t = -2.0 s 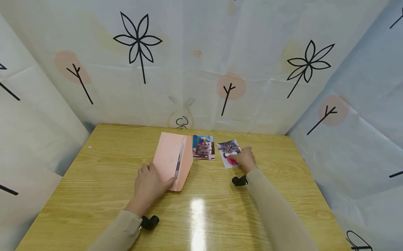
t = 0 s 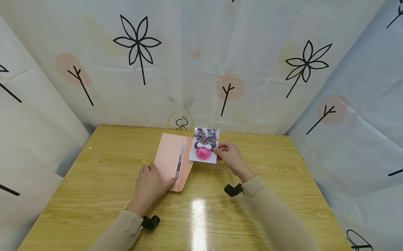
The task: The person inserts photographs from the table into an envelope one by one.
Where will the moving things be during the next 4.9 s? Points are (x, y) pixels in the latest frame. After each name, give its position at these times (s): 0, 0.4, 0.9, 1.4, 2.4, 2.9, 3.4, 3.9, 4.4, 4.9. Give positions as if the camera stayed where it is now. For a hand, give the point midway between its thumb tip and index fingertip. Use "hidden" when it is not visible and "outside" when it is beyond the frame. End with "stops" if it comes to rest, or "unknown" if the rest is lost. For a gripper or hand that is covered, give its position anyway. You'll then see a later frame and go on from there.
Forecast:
photo of cat with pink ball: (205, 145) (195, 149) (193, 154) (189, 159) (184, 160) (182, 161) (182, 161) (180, 161) (178, 161) hidden
right hand: (214, 149) (204, 153) (202, 157) (197, 161) (189, 159) (184, 161) (182, 161) (179, 160) (186, 154) (197, 149)

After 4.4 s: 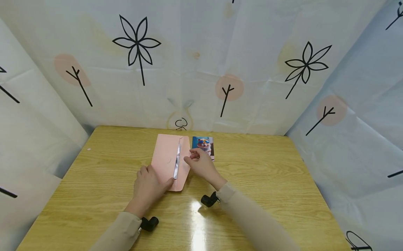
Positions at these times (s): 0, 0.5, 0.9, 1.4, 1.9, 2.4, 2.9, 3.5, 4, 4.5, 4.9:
photo of hamster in sunglasses: (203, 147) (203, 147) (203, 147) (203, 147) (202, 148) (203, 149) (206, 152) (208, 155) (210, 153) (208, 146) (202, 144)
right hand: (186, 155) (197, 150) (203, 148) (208, 149) (206, 154) (208, 154) (211, 156) (217, 158) (221, 156) (220, 151) (215, 150)

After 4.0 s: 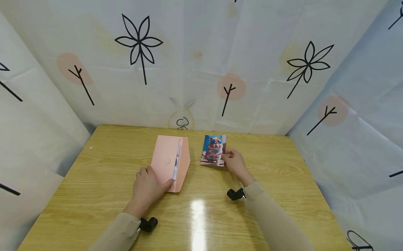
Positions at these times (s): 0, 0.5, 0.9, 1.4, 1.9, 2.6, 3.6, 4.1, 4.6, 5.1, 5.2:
photo of hamster in sunglasses: (213, 151) (212, 145) (208, 144) (199, 147) (193, 152) (191, 155) (184, 160) (181, 161) (179, 162) stops
right hand: (222, 155) (221, 151) (217, 149) (207, 153) (201, 157) (199, 154) (188, 159) (183, 162) (179, 163) stops

